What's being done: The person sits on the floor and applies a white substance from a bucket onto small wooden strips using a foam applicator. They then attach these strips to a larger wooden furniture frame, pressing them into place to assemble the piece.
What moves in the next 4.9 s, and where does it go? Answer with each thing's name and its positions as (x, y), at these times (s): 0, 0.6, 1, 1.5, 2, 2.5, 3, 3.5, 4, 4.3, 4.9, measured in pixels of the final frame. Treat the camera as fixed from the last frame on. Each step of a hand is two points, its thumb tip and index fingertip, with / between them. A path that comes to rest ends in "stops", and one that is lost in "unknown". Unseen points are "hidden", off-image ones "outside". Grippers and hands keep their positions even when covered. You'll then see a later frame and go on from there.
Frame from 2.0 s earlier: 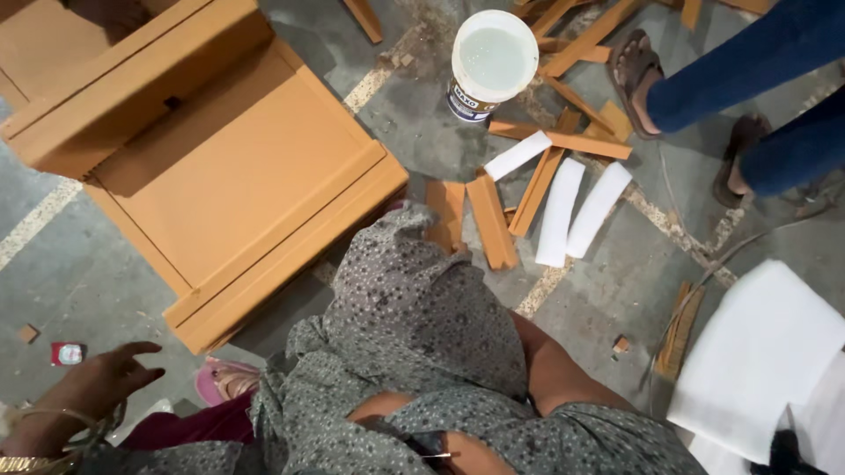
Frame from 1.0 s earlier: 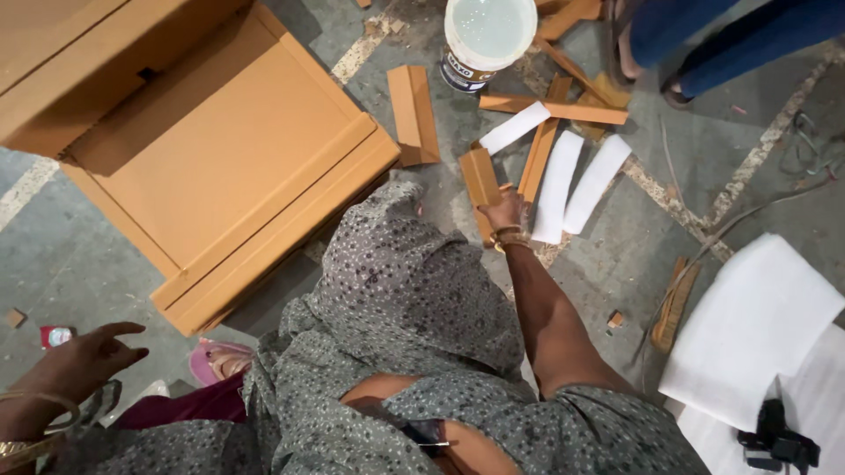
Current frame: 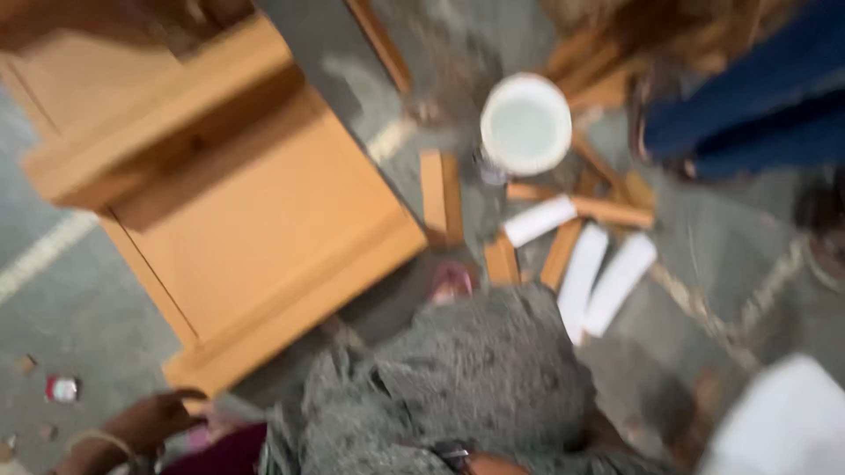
folded brown angle strip: (456, 266) (454, 274) (453, 279) (448, 265) (454, 278) (453, 283) (471, 269) (450, 212) stops
left hand: (201, 414)/(202, 394) (193, 401)/(196, 375) (164, 426)/(164, 401) (161, 429)/(161, 405) (159, 428)/(157, 405) (164, 419)/(160, 396) (162, 433)/(158, 411) (160, 431)/(158, 408) (182, 395)/(180, 369) (216, 363)/(214, 335) (248, 372)/(252, 348)
right hand: (465, 288)/(475, 286) (456, 311)/(469, 303) (442, 318)/(457, 305) (436, 274)/(440, 267) (453, 256)/(457, 244) (453, 235)/(461, 232) (476, 229)/(481, 220) (500, 235)/(509, 229) (509, 264)/(516, 267) (501, 276)/(507, 279) (486, 230)/(492, 232)

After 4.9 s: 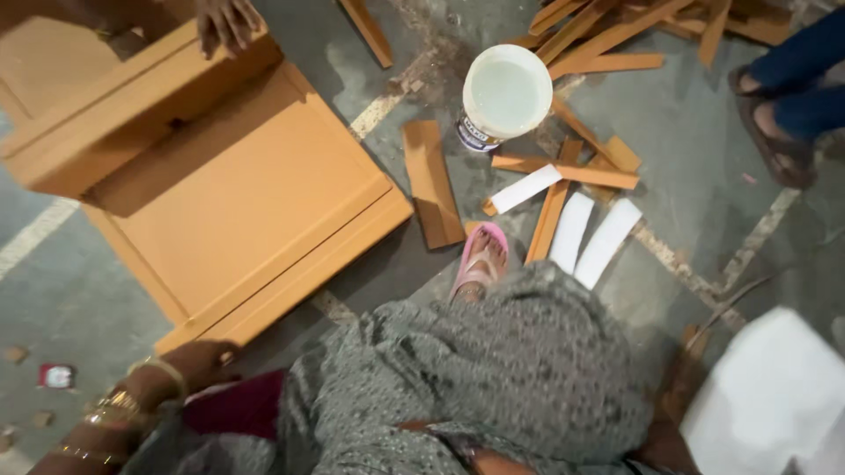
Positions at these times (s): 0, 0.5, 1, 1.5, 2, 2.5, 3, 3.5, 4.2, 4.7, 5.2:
folded brown angle strip: (434, 198) (434, 198) (434, 198) (434, 198) (433, 203) (484, 217) (394, 206) (383, 222) (401, 169) (414, 155) (442, 144)
white foam applicator strip: (524, 189) (524, 189) (524, 189) (524, 189) (524, 189) (524, 189) (524, 189) (539, 185) (586, 96) (516, 88) (573, 101)
left hand: (232, 383)/(235, 358) (264, 356)/(261, 324) outside outside (382, 231)/(377, 222) (417, 212)/(404, 199) (330, 232)/(333, 230) (312, 254)/(322, 258) (348, 224)/(352, 214) (377, 214)/(382, 210) (403, 202)/(408, 198)
right hand: (468, 229)/(474, 231) (466, 249)/(470, 249) (470, 281)/(470, 280) (421, 247)/(420, 247) (442, 241)/(440, 238) (523, 255)/(519, 248) (543, 207)/(542, 212) (529, 186)/(533, 195) (573, 121)/(589, 109) (519, 109)/(539, 91) (581, 115)/(577, 117)

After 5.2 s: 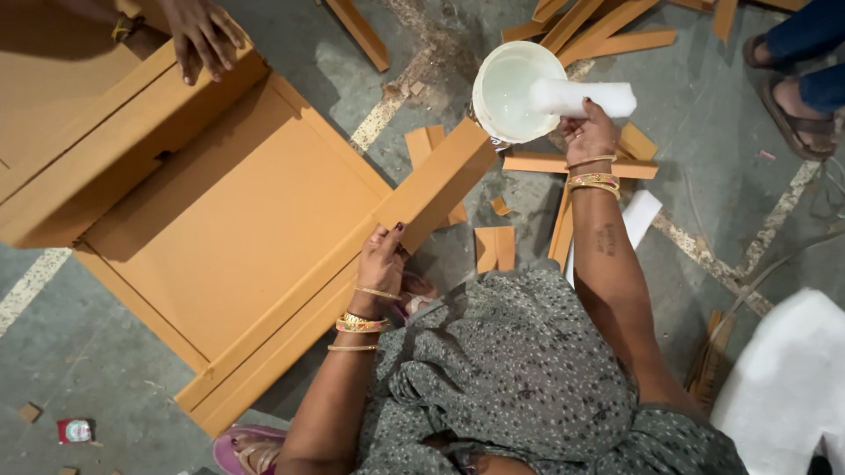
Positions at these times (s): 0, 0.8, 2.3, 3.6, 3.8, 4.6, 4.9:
folded brown angle strip: (434, 185) (435, 170) (336, 324) (338, 320) (337, 325) (323, 309) (325, 302)
white foam applicator strip: (582, 98) (529, 228) hidden outside outside hidden hidden
left hand: (399, 227)/(403, 221) (398, 212)/(405, 212) (345, 371)/(357, 360) (347, 375)/(356, 360) (348, 369)/(354, 355) (359, 367)/(347, 342) (354, 368)/(339, 341)
right hand: (589, 100)/(584, 100) (550, 104)/(574, 76) (317, 392)/(297, 363) (330, 271)/(321, 233) (316, 306)/(306, 274) (297, 456)/(258, 445) (330, 460)/(280, 465)

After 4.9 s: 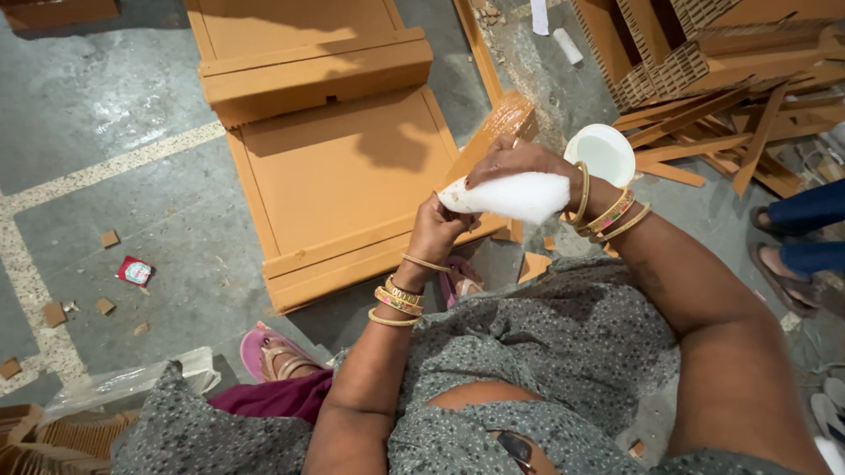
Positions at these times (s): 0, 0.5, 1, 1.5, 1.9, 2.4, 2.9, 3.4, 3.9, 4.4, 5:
folded brown angle strip: (488, 152) (470, 143) (456, 149) (459, 146) (443, 148) (455, 143) (475, 144) (462, 143) (477, 149) (492, 156) (497, 164)
white foam applicator strip: (506, 197) (566, 110) (508, 153) (499, 173) (487, 204) (511, 152) (564, 89) (497, 168) (538, 109) (576, 78) (572, 72)
left hand: (472, 215)/(472, 192) (455, 208)/(451, 181) (443, 197)/(441, 177) (422, 187)/(432, 186) (417, 185)/(427, 184) (423, 189)/(430, 190) (438, 194)/(449, 190) (434, 193)/(441, 190) (450, 202)/(461, 190) (459, 212)/(468, 190) (463, 218)/(473, 195)
right hand: (494, 201)/(471, 185) (541, 140)/(535, 127) (489, 172)/(486, 147) (478, 184)/(471, 163) (474, 203)/(465, 179) (498, 153)/(484, 134) (538, 104)/(544, 86) (479, 181)/(472, 159) (523, 113)/(520, 96) (551, 96)/(551, 79) (550, 89)/(552, 73)

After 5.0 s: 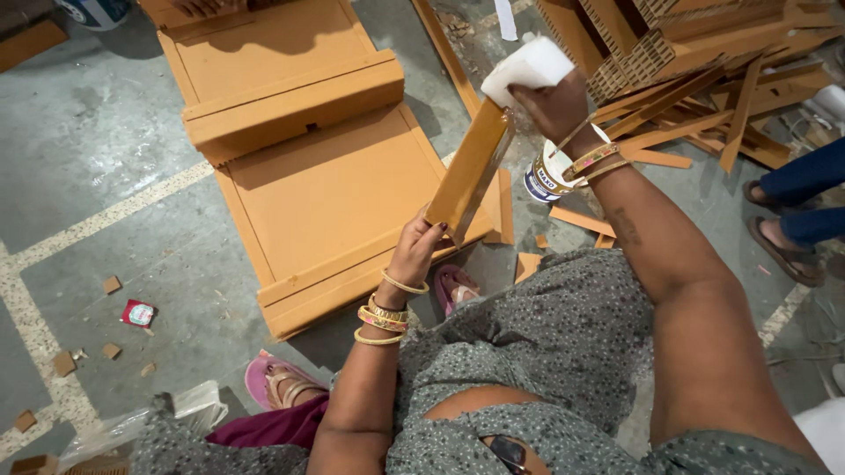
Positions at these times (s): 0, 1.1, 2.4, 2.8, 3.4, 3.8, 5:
folded brown angle strip: (470, 168) (458, 150) (406, 152) (415, 150) (450, 150) (441, 154) (442, 156)
white foam applicator strip: (527, 70) (565, 66) (462, 166) (491, 147) (529, 75) (515, 83) (462, 185)
left hand: (443, 224)/(450, 200) (405, 210)/(413, 206) (388, 199)/(393, 202) (391, 207)/(399, 200) (413, 209)/(418, 203) (412, 214)/(413, 198) (437, 223)/(434, 195)
right hand: (508, 89)/(508, 74) (538, 82)/(543, 61) (452, 193)/(439, 170) (473, 170)/(464, 148) (510, 96)/(512, 74) (497, 100)/(500, 88) (450, 193)/(433, 180)

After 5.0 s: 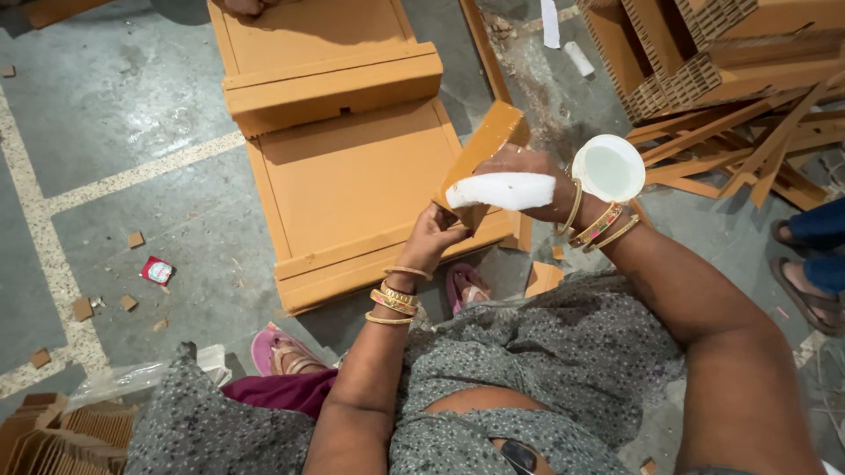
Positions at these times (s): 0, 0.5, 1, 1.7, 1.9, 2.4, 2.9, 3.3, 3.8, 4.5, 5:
folded brown angle strip: (481, 160) (492, 162) (484, 159) (494, 149) (513, 164) (492, 170) (471, 159) (464, 175) (430, 167) (419, 163) (397, 129)
white foam applicator strip: (502, 190) (487, 198) (491, 215) (478, 208) (496, 167) (578, 82) (593, 135) (531, 174) (574, 130) (560, 163) (558, 162)
left hand: (467, 225)/(467, 197) (466, 224)/(468, 206) (466, 223)/(469, 211) (462, 223)/(463, 203) (458, 215)/(450, 180) (430, 210)/(421, 181) (419, 205)/(406, 177) (419, 215)/(404, 191) (396, 199)/(391, 182) (369, 173)/(371, 169) (354, 139)/(357, 138)
right hand: (489, 197)/(474, 181) (476, 205)/(464, 174) (484, 215)/(463, 193) (475, 202)/(465, 173) (481, 174)/(480, 142) (542, 119)/(554, 83) (576, 144)/(583, 117) (519, 179)/(518, 156) (550, 142)/(561, 125) (545, 172)/(559, 157) (544, 170)/(552, 159)

